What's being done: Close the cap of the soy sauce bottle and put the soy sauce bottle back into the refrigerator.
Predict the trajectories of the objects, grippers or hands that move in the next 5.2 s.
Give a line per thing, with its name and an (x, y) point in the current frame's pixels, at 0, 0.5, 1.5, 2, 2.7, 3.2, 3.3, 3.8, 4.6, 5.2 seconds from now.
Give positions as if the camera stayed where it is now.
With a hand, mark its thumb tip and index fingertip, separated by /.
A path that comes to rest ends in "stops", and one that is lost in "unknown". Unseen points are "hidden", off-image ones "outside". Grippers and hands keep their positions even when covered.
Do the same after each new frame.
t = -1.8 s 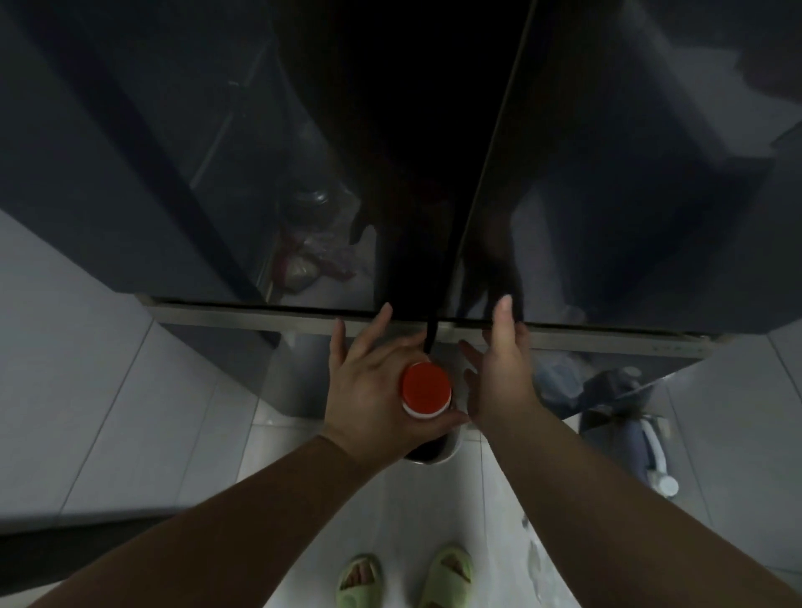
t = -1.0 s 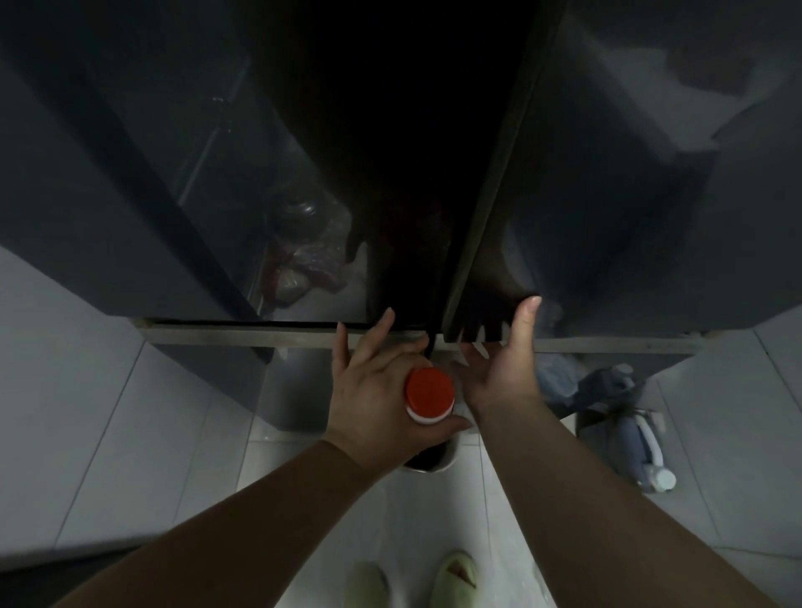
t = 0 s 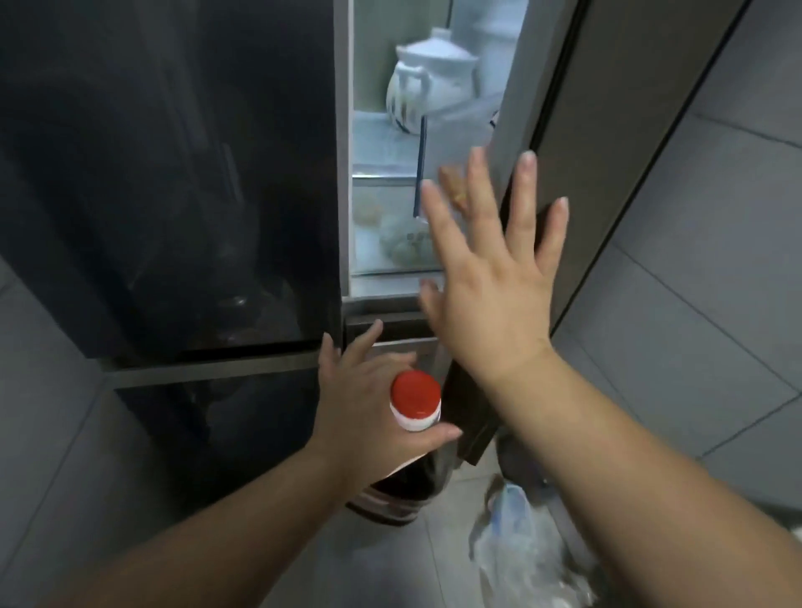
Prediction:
soy sauce bottle with red cap: (403, 458) (594, 479) (767, 318) outside (608, 183) (516, 66) (506, 52) (480, 42) (463, 41) (475, 25)
dark refrigerator door: (589, 176) (680, 148) (711, 100) (685, 89) stops
dark refrigerator door: (175, 182) (175, 182) (175, 182) (175, 182) (175, 182) (175, 182) (175, 182) outside outside outside
left hand: (462, 432)/(427, 366) (723, 412)/(660, 356) outside outside (663, 109)/(585, 40) (425, 22)/outside (413, 23)/outside (393, 13)/outside (391, 15)/outside (380, 24)/outside
right hand: (442, 269)/(434, 180) (610, 272)/(651, 168) (777, 270)/(797, 180) outside (580, 96)/(586, 41) (475, 2)/outside outside outside outside outside

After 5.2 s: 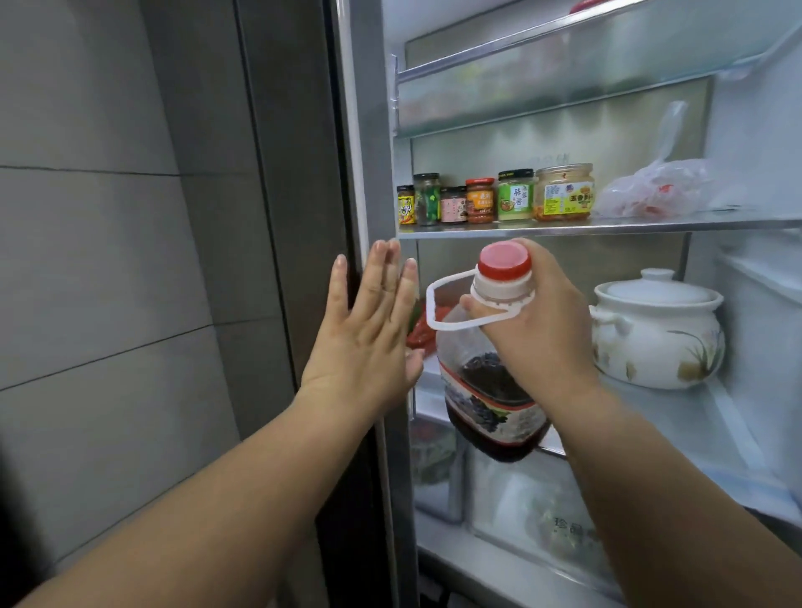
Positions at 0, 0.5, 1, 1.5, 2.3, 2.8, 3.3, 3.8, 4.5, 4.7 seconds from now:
soy sauce bottle with red cap: (493, 364) (338, 287) (26, 263) (37, 268) (162, 327) (194, 316) hidden hidden hidden hidden
dark refrigerator door: (307, 301) (136, 278) (79, 266) (68, 249) (73, 243) (33, 217) (71, 197) (37, 267) (225, 277) outside
left hand: (434, 335)/(408, 248) (244, 400)/(215, 286) (105, 335)/outside (45, 342)/outside (98, 347)/outside (215, 353)/(91, 241) (327, 325)/(319, 258) (333, 439)/(349, 352) (438, 398)/(444, 332) (462, 386)/(469, 318)
right hand: (458, 295)/(495, 246) (341, 213)/(378, 139) (98, 231)/(89, 141) (54, 235)/(33, 148) (136, 282)/(119, 239) (205, 281)/(220, 218) (368, 302)/(385, 239) (403, 356)/(431, 286) (716, 540)/(767, 454) (778, 557)/outside

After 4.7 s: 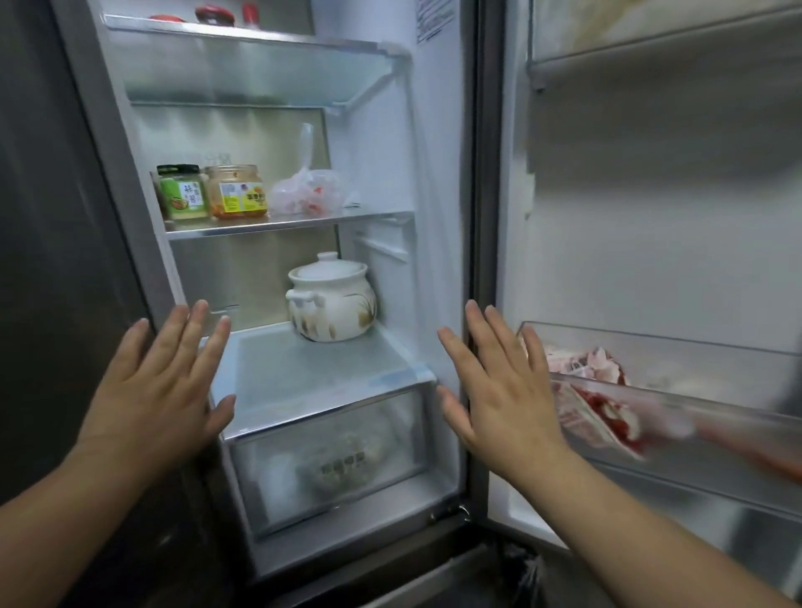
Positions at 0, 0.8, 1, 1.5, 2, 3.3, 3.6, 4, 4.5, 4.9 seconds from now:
dark refrigerator door: (658, 251) (658, 251) (658, 251) (651, 236) (691, 274) (372, 442) (383, 455) (377, 493) (361, 498) (351, 486)
left hand: (229, 390)/(211, 322) (547, 389)/(546, 296) (762, 433)/(720, 324) outside outside/(738, 439) outside/(192, 522) outside outside outside/(276, 591) outside/(263, 567)
right hand: (447, 384)/(449, 330) (650, 358)/(662, 286) outside outside outside outside outside outside (312, 599)/(344, 595) (311, 564)/(345, 580)

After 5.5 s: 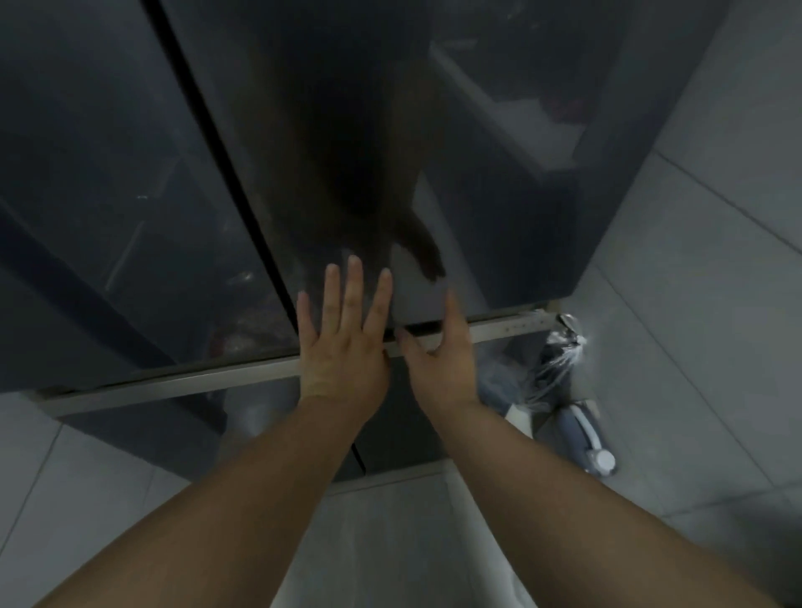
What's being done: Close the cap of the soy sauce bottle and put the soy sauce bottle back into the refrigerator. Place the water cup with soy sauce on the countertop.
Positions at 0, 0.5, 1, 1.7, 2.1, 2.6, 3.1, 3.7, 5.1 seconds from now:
left hand: (389, 340)/(376, 266) (707, 579)/outside unknown
right hand: (395, 323)/(448, 281) outside unknown

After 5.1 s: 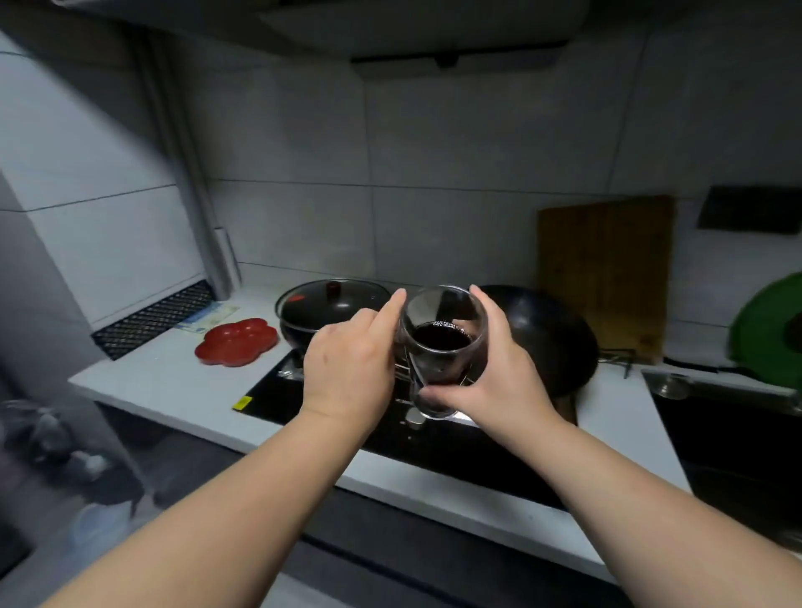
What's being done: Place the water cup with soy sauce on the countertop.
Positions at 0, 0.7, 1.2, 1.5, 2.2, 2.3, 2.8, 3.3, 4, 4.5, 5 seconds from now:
glass cup of soy sauce: (441, 351) (199, 353) (171, 321) (180, 318) (222, 312) (223, 312) (226, 316) stops
left hand: (369, 359)/(388, 302) (136, 340)/(143, 289) (117, 318)/(125, 280) (136, 307)/(147, 275) (195, 307)/(198, 283) (195, 307)/(200, 283) (200, 306)/(211, 289) (209, 315)/(220, 294) (210, 310)/(221, 291) (197, 312)/(206, 286) (218, 316)/(221, 276)
right hand: (415, 396)/(468, 285) (170, 386)/(201, 300) (147, 341)/(176, 281) (151, 334)/(185, 286) (196, 321)/(227, 282) (198, 320)/(230, 284) (203, 324)/(237, 294) (209, 326)/(243, 298) (209, 326)/(247, 300) (206, 318)/(234, 286) (220, 321)/(237, 284)

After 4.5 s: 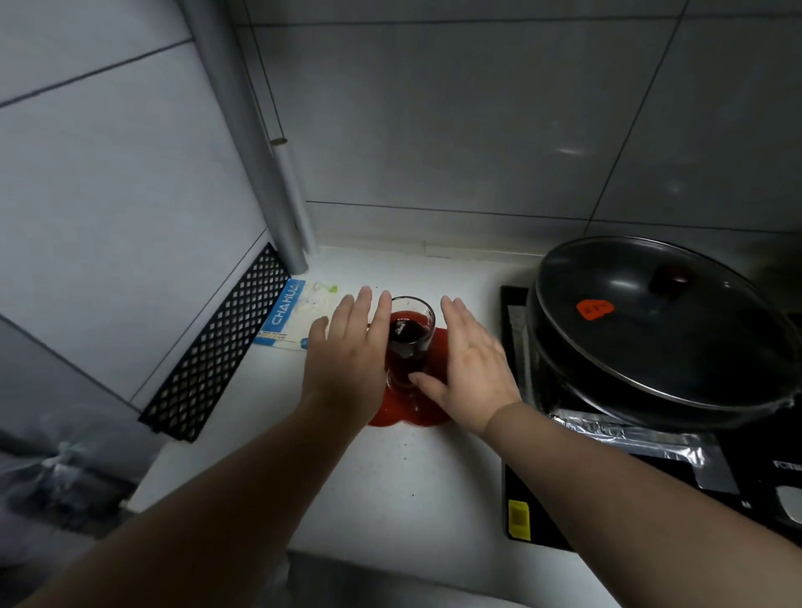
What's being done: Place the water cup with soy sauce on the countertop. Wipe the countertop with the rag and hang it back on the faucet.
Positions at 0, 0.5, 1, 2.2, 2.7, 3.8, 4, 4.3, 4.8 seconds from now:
left hand: (374, 356)/(374, 297) (509, 402)/(524, 313) outside unknown
right hand: (408, 373)/(445, 293) (543, 427)/(585, 335) outside unknown

